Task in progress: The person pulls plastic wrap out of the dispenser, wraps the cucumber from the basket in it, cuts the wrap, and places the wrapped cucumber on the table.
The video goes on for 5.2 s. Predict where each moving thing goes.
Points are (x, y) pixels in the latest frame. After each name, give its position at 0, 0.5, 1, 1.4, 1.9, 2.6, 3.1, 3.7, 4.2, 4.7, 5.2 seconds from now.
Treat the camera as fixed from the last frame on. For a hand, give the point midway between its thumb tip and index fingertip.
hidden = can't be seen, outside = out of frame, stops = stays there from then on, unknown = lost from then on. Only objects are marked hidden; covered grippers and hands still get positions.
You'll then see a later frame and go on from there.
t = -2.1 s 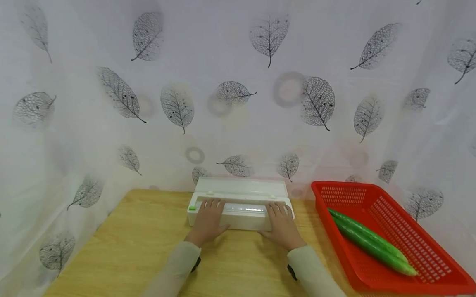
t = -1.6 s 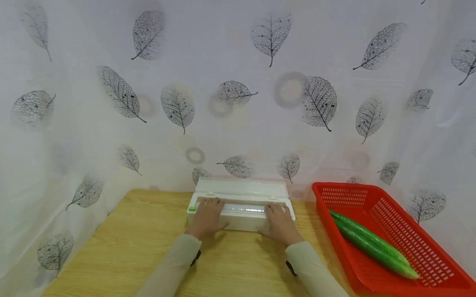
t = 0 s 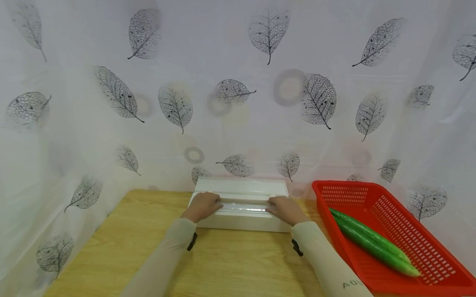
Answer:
left hand: (221, 206) (216, 203) (215, 199) (214, 198) (214, 197) stops
right hand: (267, 208) (270, 207) (273, 204) (274, 201) (275, 200) (276, 196) (277, 195) stops

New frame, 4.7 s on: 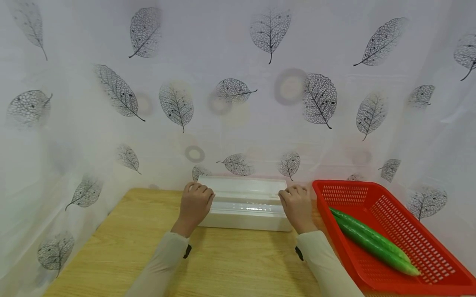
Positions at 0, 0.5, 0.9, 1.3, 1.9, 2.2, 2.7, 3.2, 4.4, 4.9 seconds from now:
left hand: (212, 194) (211, 195) (211, 195) (211, 194) (210, 195) (210, 196) (209, 198) (208, 200) stops
right hand: (279, 194) (280, 193) (281, 192) (282, 194) (284, 194) (284, 196) (285, 196) (286, 198) stops

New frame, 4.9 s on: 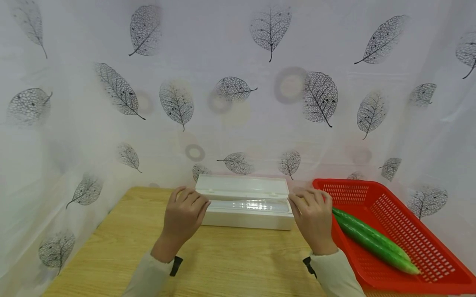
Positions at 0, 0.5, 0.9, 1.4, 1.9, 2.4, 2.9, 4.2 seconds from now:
clear plastic wrap: (247, 202) (247, 203) (248, 205) (247, 213) (245, 225) (243, 235) (241, 237) (240, 240)
left hand: (206, 201) (205, 200) (205, 205) (204, 227) (201, 253) (199, 269) (201, 273) (203, 257)
right hand: (289, 196) (291, 196) (293, 201) (293, 219) (290, 251) (287, 270) (284, 272) (278, 264)

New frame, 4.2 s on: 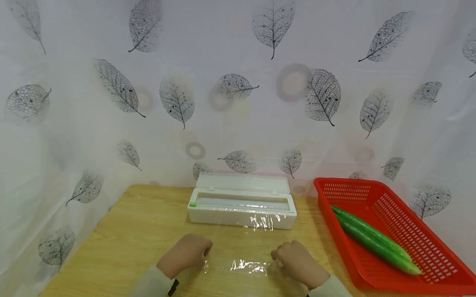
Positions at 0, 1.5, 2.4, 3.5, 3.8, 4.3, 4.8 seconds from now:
green cucumber: (373, 230) (370, 228) hidden (263, 213) (246, 233) (240, 246) (239, 249)
left hand: (203, 256) (210, 210) (210, 208) (229, 207) (232, 233) (221, 246) (214, 251)
right hand: (278, 264) (362, 225) unknown

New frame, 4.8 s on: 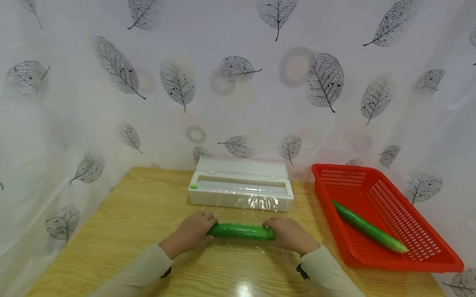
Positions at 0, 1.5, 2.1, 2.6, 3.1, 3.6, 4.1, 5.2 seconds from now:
clear plastic wrap: (241, 219) (244, 219) (244, 218) (245, 217) (245, 215) (243, 212) stops
left hand: (214, 232) (232, 239) (231, 236) (231, 235) (236, 238) (235, 233) (234, 228) (234, 224)
right hand: (266, 236) (277, 247) (281, 253) (283, 251) (282, 243) (281, 234) (279, 228) (251, 227)

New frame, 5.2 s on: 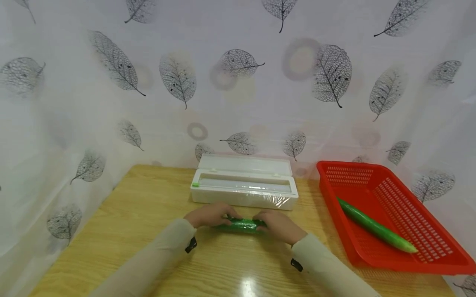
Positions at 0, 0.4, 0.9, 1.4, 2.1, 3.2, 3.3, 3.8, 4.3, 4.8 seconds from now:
left hand: (237, 223) (223, 216) (207, 222) (209, 219) (215, 211) (238, 224) (238, 225) (239, 223) stops

